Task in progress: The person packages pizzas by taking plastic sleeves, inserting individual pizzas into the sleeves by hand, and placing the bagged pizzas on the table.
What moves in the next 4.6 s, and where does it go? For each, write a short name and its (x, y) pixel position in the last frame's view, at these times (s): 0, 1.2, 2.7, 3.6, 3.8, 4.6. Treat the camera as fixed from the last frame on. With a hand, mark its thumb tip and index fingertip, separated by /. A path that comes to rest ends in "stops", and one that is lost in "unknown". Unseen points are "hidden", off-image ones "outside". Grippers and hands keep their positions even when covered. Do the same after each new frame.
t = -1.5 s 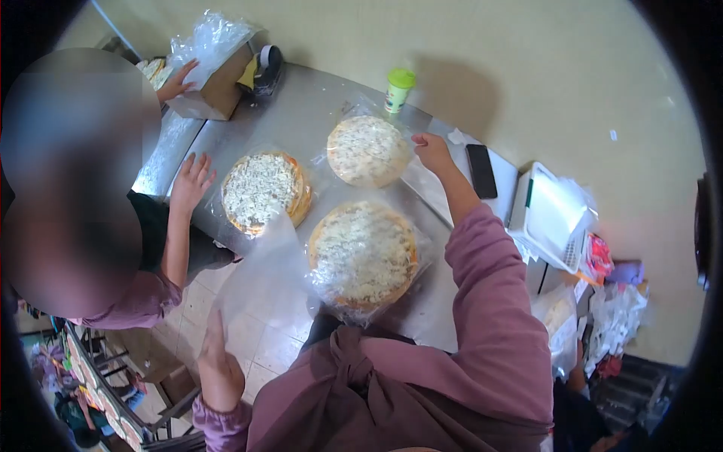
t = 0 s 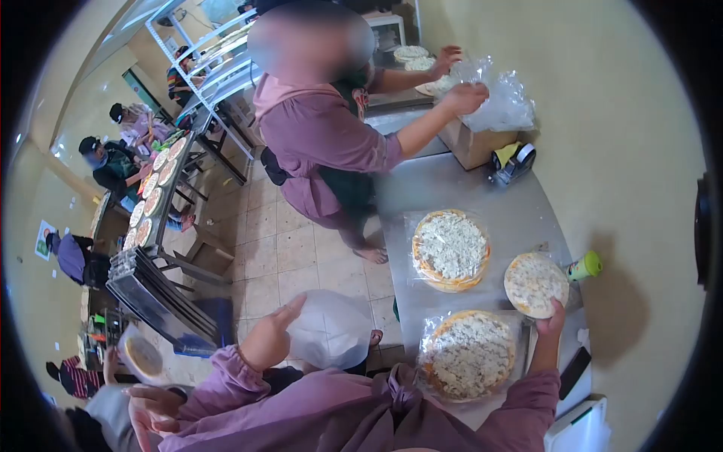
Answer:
wrapped cheese pizza: (535, 285) outside outside outside outside (447, 447)
clear plastic sleeve: (330, 328) (538, 396) outside outside outside outside
left hand: (283, 333)/(303, 295) (527, 328)/(573, 331) outside outside outside outside
right hand: (553, 300)/(550, 285) outside/(519, 451) outside outside outside outside/(440, 451)

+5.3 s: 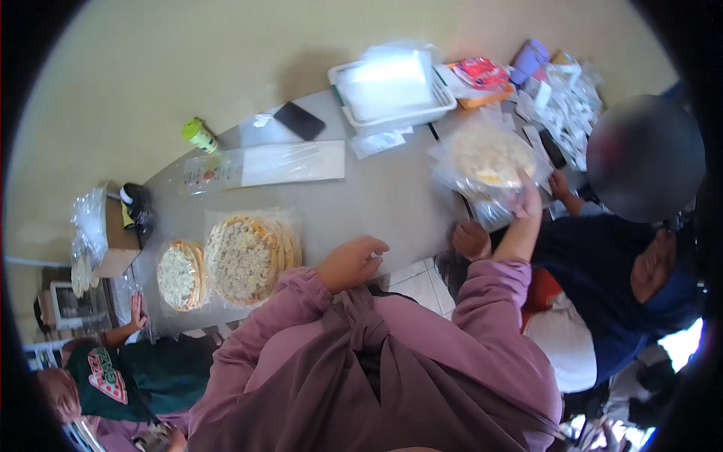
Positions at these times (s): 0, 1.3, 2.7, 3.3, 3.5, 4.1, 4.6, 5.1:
wrapped cheese pizza: (493, 156) hidden (474, 189) stops
clear plastic sleeve: (488, 156) hidden (478, 185) stops
clear plastic sleeve: hidden (388, 78) (293, 325) (213, 430) (202, 424) (244, 420) (262, 407) (248, 385)
left hand: (378, 261)/(384, 250) (341, 256)/(342, 245) (266, 299)/(261, 306) (215, 423)/(209, 418) (221, 426)/(216, 421) (223, 416)/(217, 413) (248, 400)/(245, 394) (247, 404)/(248, 390)
right hand: (518, 171)/(511, 167) (384, 107)/(391, 101) (343, 207)/(339, 193) (195, 428)/(186, 427) (198, 423)/(192, 421) (238, 398)/(234, 402) (254, 389)/(249, 391) (253, 373)/(242, 370)

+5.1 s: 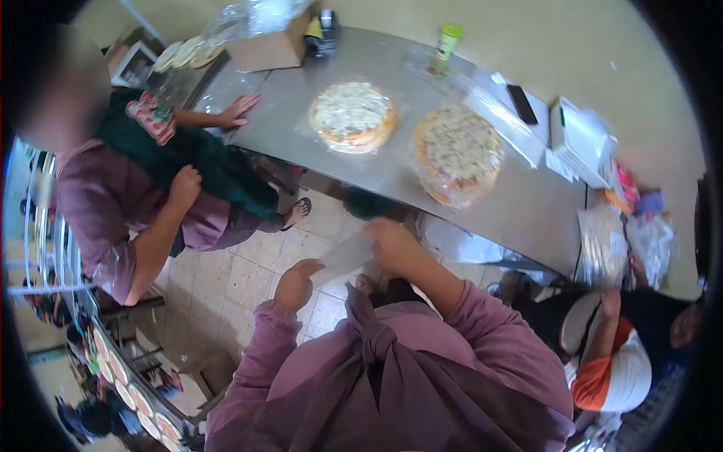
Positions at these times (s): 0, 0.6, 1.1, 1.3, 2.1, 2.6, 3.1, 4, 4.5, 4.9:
wrapped cheese pizza: (458, 146) (458, 146) (459, 142) (458, 141) hidden hidden hidden (505, 214) (500, 186) (559, 195)
clear plastic sleeve: (343, 260) (375, 270) (354, 265) (346, 270) (333, 160) (514, 122) (512, 179) (508, 193) (499, 189) (552, 200)
left hand: (307, 282)/(324, 268) (337, 280)/(355, 259) (322, 294)/(333, 268) (313, 290)/(325, 260) (236, 168)/(226, 107) (499, 106)/(526, 88) (520, 146)/(542, 148) (493, 173)/(495, 170) (482, 206)/(482, 202) (516, 194)/(515, 192)
right hand: (379, 249)/(365, 238) (495, 189)/(499, 179) (482, 150)/(484, 152) (477, 145)/(480, 139) unknown

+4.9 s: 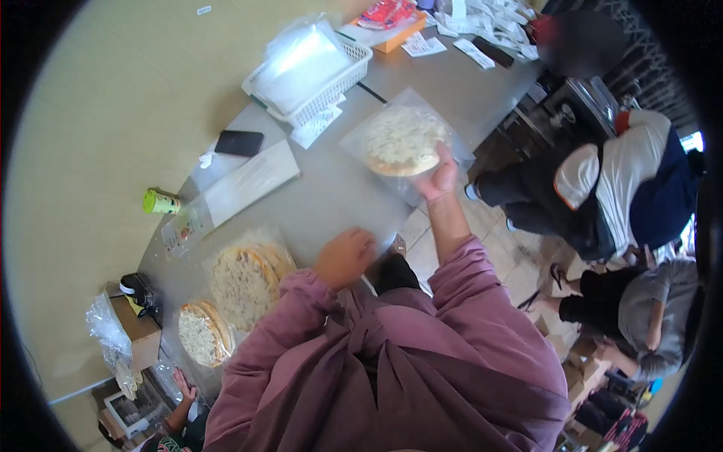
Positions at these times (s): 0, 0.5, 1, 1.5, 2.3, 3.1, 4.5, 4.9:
wrapped cheese pizza: (404, 140) (421, 125) (431, 123) (449, 118) (464, 116) stops
clear plastic sleeve: (404, 141) (425, 128) (434, 125) (453, 121) (466, 120) stops
wrapped cheese pizza: (243, 285) (243, 285) (243, 285) (243, 285) (243, 285) (243, 285) (243, 285) (299, 269)
clear plastic sleeve: hidden (338, 55) (330, 59) (406, 57) (466, 327) (544, 308) (348, 382) (320, 401)
left hand: (374, 248)/(371, 242) (323, 93)/(323, 80) (324, 99)/(318, 88) (375, 71)/(375, 78) (389, 360)/(403, 336) (210, 421)/(193, 399) (338, 403)/(332, 380) (310, 430)/(293, 405)
right hand: (442, 145)/(420, 132) (470, 151)/(467, 148) (496, 160)/(494, 159) (499, 161)/(514, 138) (508, 293)/(502, 287) (551, 306)/(557, 297) (346, 279)/(351, 256) (319, 261)/(332, 247)

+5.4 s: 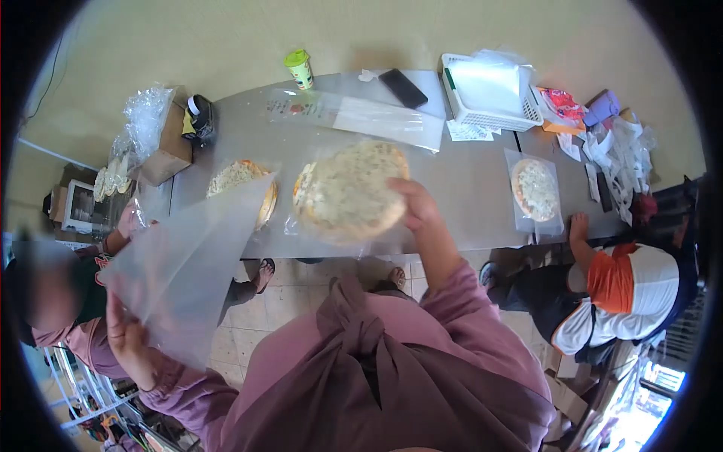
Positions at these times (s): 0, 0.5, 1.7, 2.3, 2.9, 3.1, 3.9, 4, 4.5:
wrapped cheese pizza: (348, 197) (503, 245) (485, 225) (437, 214) (536, 190) stops
clear plastic sleeve: (190, 271) (441, 179) (482, 203) (443, 213) (535, 191) stops
clear plastic sleeve: hidden hidden hidden hidden hidden hidden (493, 84) (496, 79) (433, 175)
left hand: (144, 321)/(120, 279) (412, 156)/(429, 110) (453, 235)/(450, 231) (451, 269)/(449, 265) (465, 246)/(467, 240) (457, 237)/(457, 230) (425, 241)/(426, 235) (423, 234)/(424, 226) (380, 216)/(380, 185)
right hand: (401, 178)/(385, 168) (534, 233)/(514, 212) (509, 236)/(502, 213) (460, 232)/(454, 220) (546, 214)/(543, 207) (555, 219)/(567, 221) (476, 99)/(479, 98) (479, 91)/(479, 92) (505, 168)/(476, 165)

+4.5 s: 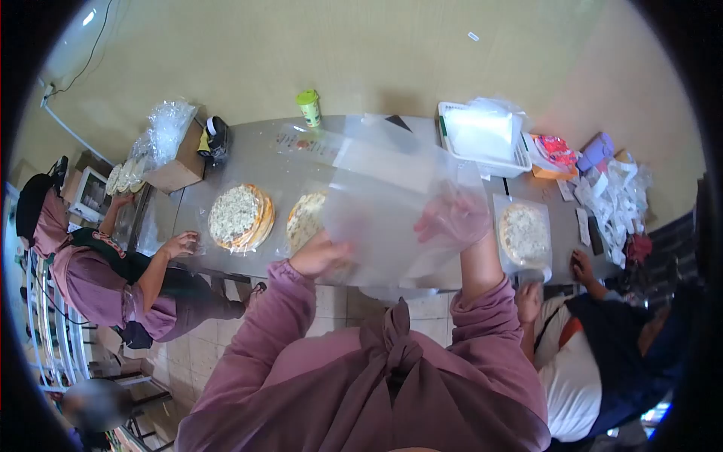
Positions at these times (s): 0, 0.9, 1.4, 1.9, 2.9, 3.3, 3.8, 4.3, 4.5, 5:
wrapped cheese pizza: (320, 224) (320, 224) (320, 224) (320, 224) (439, 226) (469, 292) (421, 328) (438, 312) (432, 299) (426, 282)
clear plastic sleeve: (401, 209) (275, 318) (287, 341) (311, 329) (285, 115) (433, 187) (456, 265) (435, 274) (430, 285) (430, 283)
left hand: (353, 242)/(358, 217) (263, 290)/(264, 287) (270, 329)/(270, 321) (265, 337)/(285, 322) (255, 210)/(246, 157) (416, 223)/(441, 200) (419, 270)/(447, 260) (396, 293)/(405, 287) (392, 308)/(394, 302) (406, 330)/(402, 325)
right hand: (466, 203)/(438, 200) (281, 322)/(278, 304) (291, 318)/(290, 316) (344, 258)/(355, 244) (456, 218)/(435, 205) (494, 284)/(480, 269) (457, 321)/(445, 308) (464, 313)/(453, 290) (460, 312)/(453, 285) (440, 298)/(441, 277)

